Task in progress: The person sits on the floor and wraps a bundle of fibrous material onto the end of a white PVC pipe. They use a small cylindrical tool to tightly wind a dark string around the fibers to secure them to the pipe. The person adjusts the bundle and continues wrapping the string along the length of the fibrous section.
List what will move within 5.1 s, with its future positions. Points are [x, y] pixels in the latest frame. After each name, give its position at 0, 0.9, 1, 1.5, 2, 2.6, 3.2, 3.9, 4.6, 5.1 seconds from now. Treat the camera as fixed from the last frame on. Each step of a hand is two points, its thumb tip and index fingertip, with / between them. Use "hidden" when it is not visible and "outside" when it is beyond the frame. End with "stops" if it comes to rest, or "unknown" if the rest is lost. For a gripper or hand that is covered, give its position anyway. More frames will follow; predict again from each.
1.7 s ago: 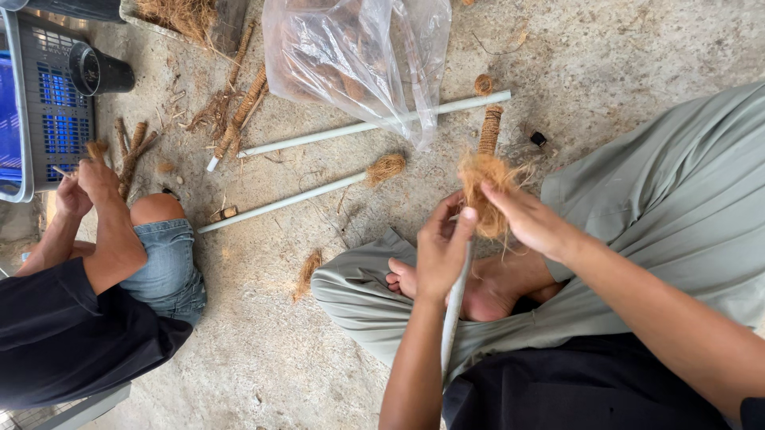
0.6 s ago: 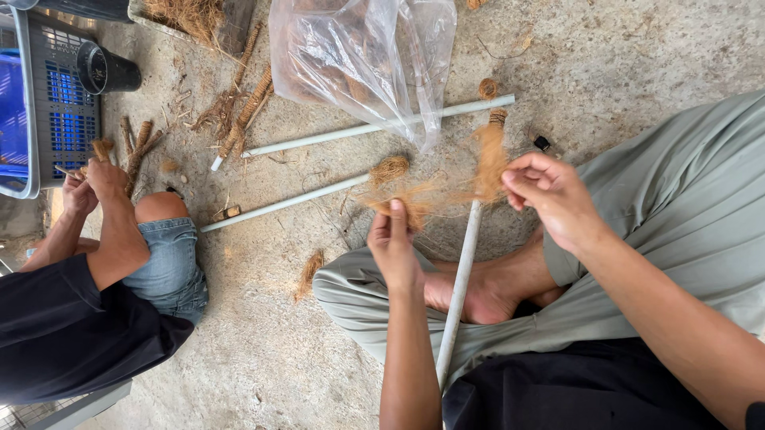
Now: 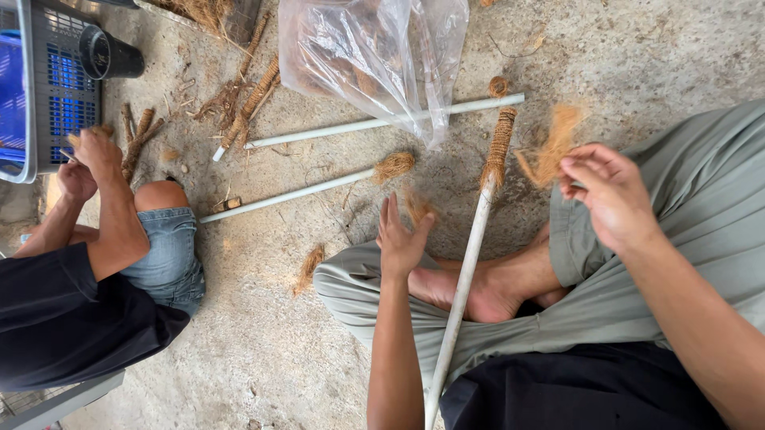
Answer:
large bundle of brown coconut fiber: [552, 146] [490, 195] [494, 199] [495, 191] [499, 207] [499, 229] [493, 227] [542, 190] [533, 196] [500, 196]
small tuft of brown coconut fiber: [417, 208] [414, 201] [414, 201] [414, 201] [414, 201] [414, 201] [414, 201] [417, 201] [445, 204] hidden
left hand: [428, 213]/[394, 193] [490, 206]/[485, 204] [493, 208]/[489, 207] [476, 202]/[476, 199] [479, 205]/[478, 200] [483, 208]/[486, 202] [474, 212]/[470, 205] [413, 198]/[402, 192] [433, 202]/[431, 202] [481, 196]/[472, 194]
right hand: [570, 164]/[569, 162] [498, 203]/[494, 199] [498, 199]/[493, 196] [509, 183]/[504, 178] [497, 201]/[494, 193] [503, 216]/[497, 212] [503, 216]/[496, 202] [549, 180]/[541, 170] [542, 182]/[538, 175] [500, 209]/[494, 188]

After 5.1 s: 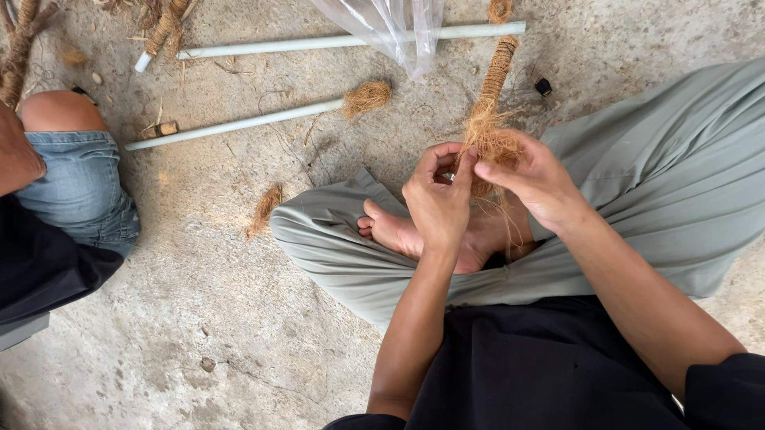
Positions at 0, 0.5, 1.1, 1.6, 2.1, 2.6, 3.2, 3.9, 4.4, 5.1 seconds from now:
large bundle of brown coconut fiber: [490, 150] [497, 182] [487, 174] [483, 168] [502, 186] [511, 188] [513, 209] [511, 213] [485, 161] [500, 166]
left hand: [471, 150]/[460, 147] [488, 162]/[494, 155] [472, 162]/[477, 144] [472, 163]/[473, 136] [472, 172]/[505, 131] [484, 191]/[510, 132] [494, 184]/[527, 164] [505, 196]/[495, 159] [451, 159]/[460, 152] [471, 168]/[469, 140]
right hand: [488, 165]/[482, 141] [492, 174]/[483, 155] [491, 166]/[475, 159] [492, 162]/[475, 144] [503, 164]/[486, 154] [498, 176]/[486, 165] [506, 192]/[490, 181] [498, 195]/[489, 189] [551, 154]/[522, 118] [509, 168]/[501, 156]

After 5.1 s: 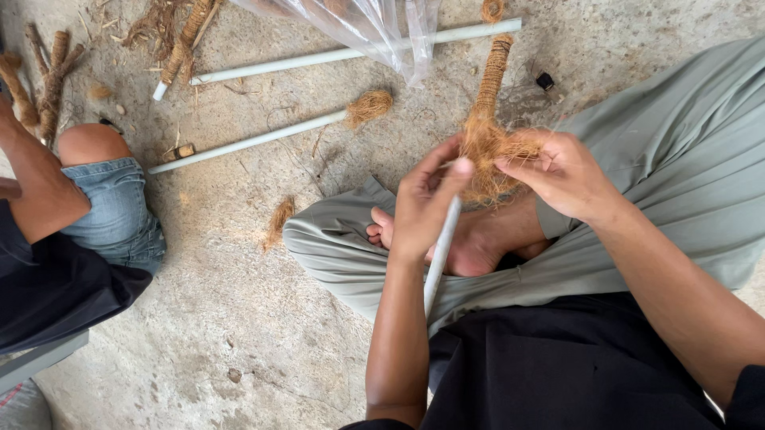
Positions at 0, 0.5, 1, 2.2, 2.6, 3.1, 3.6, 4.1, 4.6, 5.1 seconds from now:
large bundle of brown coconut fiber: [494, 160] [501, 162] [491, 152] [484, 142] [484, 149] [494, 174] [492, 189] [501, 195] [507, 195] [500, 185]
left hand: [463, 165]/[460, 137] [463, 164]/[470, 155] [465, 159]/[466, 140] [476, 174]/[466, 166] [494, 184]/[464, 143] [495, 177]/[508, 175] [499, 177]/[508, 147] [472, 182]/[514, 149] [491, 171]/[511, 144] [487, 171]/[503, 158]
right hand: [503, 161]/[495, 149] [504, 153]/[496, 143] [482, 164]/[475, 142] [488, 195]/[476, 145] [493, 185]/[481, 168] [500, 206]/[480, 196] [495, 209]/[483, 223] [505, 203]/[492, 213] [505, 202]/[491, 215] [503, 203]/[489, 202]

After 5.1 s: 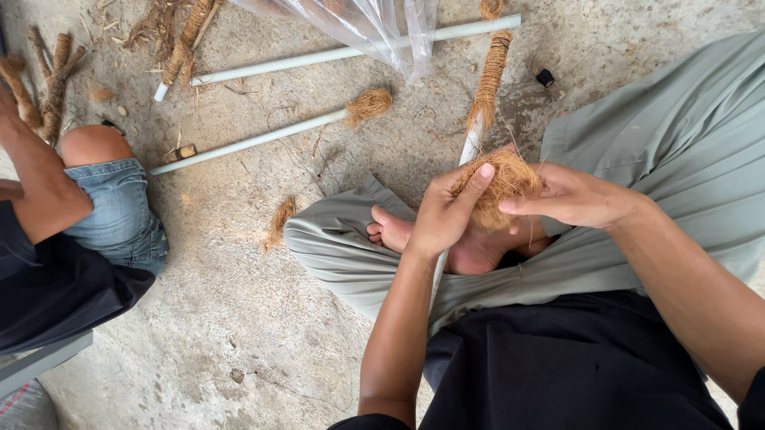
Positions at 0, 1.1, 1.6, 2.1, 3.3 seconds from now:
large bundle of brown coconut fiber: [501, 188] [513, 202] [507, 185] [517, 149] [436, 134]
left hand: [488, 174]/[503, 161] [498, 181]/[514, 164] [486, 168]/[492, 139] [494, 167]/[490, 137] [400, 120]/[427, 97]
right hand: [503, 205]/[489, 205] [504, 181]/[488, 186] [507, 171]/[486, 165] [521, 141]/[490, 121] [494, 118]/[483, 101]

